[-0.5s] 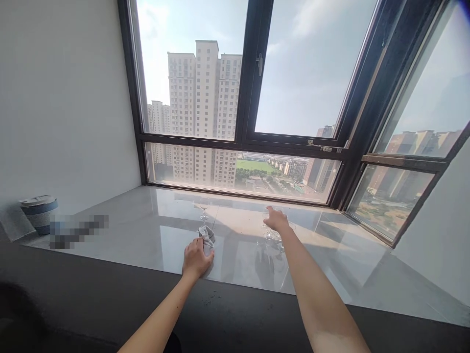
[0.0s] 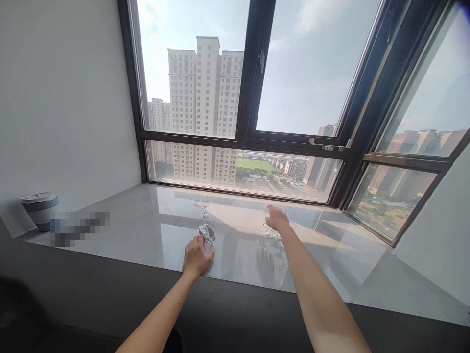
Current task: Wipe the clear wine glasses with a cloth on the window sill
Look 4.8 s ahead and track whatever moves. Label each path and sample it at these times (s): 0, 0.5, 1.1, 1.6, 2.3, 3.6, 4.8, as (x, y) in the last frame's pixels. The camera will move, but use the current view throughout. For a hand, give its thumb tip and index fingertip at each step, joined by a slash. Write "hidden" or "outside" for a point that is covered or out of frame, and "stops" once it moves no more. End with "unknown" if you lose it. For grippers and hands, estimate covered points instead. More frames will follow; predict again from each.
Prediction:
grey cloth: (207, 236) (207, 236) (208, 237) (215, 244) (228, 246) (234, 243) (215, 222)
clear wine glass: (203, 208) (203, 208) (203, 208) (203, 208) (206, 207) (211, 231) (211, 232)
left hand: (212, 247)/(206, 240) (212, 247)/(206, 240) (212, 248)/(207, 239) (202, 243)/(207, 239) (212, 217)/(210, 213) (211, 245)/(208, 243) (212, 252)/(211, 255)
right hand: (269, 217)/(268, 207) (272, 220)/(268, 208) (257, 217)/(256, 205) (219, 254)/(219, 232) (227, 253)/(227, 233) (235, 249)/(233, 238) (222, 227)/(221, 210)

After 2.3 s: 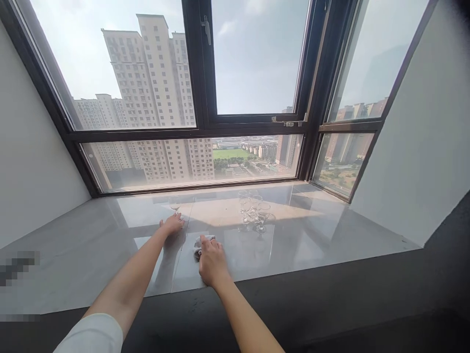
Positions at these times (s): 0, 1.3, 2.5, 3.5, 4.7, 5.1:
grey cloth: (203, 249) (211, 242) (180, 227) (178, 230) (180, 241) (187, 224)
clear wine glass: (175, 211) (179, 239) (179, 241) (181, 249) (181, 249) (184, 247)
left hand: (184, 220)/(182, 216) (184, 254)/(181, 252) (186, 262)/(186, 264) (184, 266)/(187, 261) (185, 264)/(188, 266) (188, 264)/(189, 262)
right hand: (203, 257)/(200, 236) (211, 250)/(208, 238) (187, 233)/(183, 214) (161, 245)/(169, 224) (179, 226)/(178, 218) (190, 215)/(190, 212)

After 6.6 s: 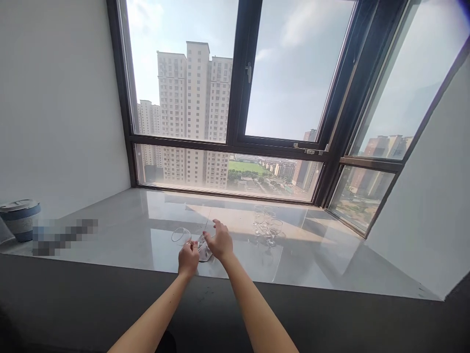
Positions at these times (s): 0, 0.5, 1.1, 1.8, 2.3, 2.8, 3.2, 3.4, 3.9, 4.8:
grey cloth: (204, 249) (209, 249) (215, 243) (214, 245) (214, 248) (231, 265) (274, 265) (277, 267) stops
clear wine glass: (183, 238) (208, 234) (262, 225) (262, 222) (262, 227) stops
left hand: (196, 242)/(198, 246) (207, 246)/(199, 238) (209, 247)/(203, 250) (209, 248)/(203, 250) (206, 251)/(208, 253) (202, 249)/(202, 248) (205, 249)/(203, 251) (205, 249)/(203, 252) (206, 248)/(203, 252) (262, 232)/(254, 220)
right hand: (205, 234)/(211, 221) (212, 231)/(224, 213) (257, 226)/(264, 215) (264, 226)/(261, 212) (227, 239)/(226, 223) (239, 271)/(234, 260) (279, 262)/(283, 264) stops

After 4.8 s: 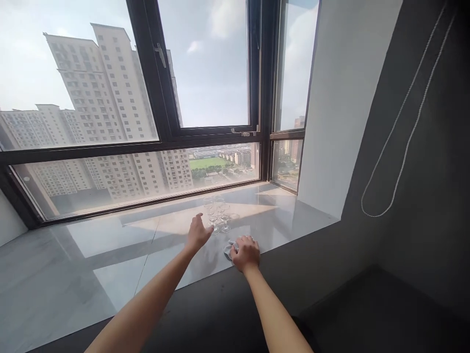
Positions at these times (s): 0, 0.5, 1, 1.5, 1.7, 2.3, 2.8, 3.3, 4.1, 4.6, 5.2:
clear wine glass: (211, 213) (211, 213) (211, 213) (211, 213) (211, 213) (211, 213) (211, 213) (203, 217) (104, 244) (108, 239) (108, 239)
clear wine glass: (211, 221) (213, 220) (158, 232) (108, 239) (108, 239) (101, 243) stops
left hand: (211, 225)/(202, 215) (218, 216)/(206, 211) (166, 221)/(153, 218) (118, 228)/(96, 231) (117, 228)/(96, 231) (128, 218)/(97, 218) (210, 211)/(198, 203) (208, 210)/(199, 205) (108, 239)/(87, 239) (123, 230)/(88, 230) (233, 216)/(216, 209)

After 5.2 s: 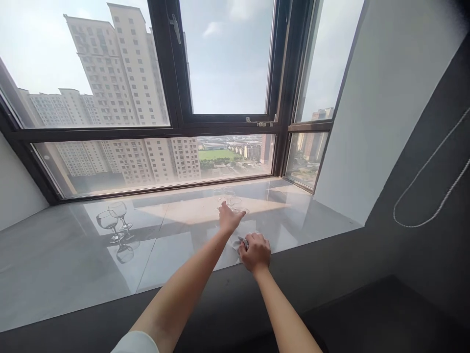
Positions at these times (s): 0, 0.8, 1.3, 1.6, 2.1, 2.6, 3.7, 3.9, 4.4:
clear wine glass: (234, 212) (155, 223) (92, 246) (91, 244) (88, 252) stops
clear wine glass: (221, 207) (221, 207) (221, 207) (221, 207) (221, 207) (221, 207) (172, 213) (145, 218) (139, 217)
left hand: (244, 211)/(226, 202) (163, 211)/(149, 213) (107, 230)/(81, 236) (105, 231)/(79, 237) (108, 228)/(61, 240) (127, 263)/(126, 266) (115, 277)/(117, 281) (116, 278)/(118, 282) (119, 279)/(119, 282)
right hand: (244, 242)/(246, 243) (245, 242)/(246, 243) (244, 242)/(246, 243) (245, 242)/(246, 243) (244, 242)/(246, 243) (237, 219)/(245, 211) (166, 211)/(178, 203) (137, 214)/(151, 206) (130, 215)/(143, 206)

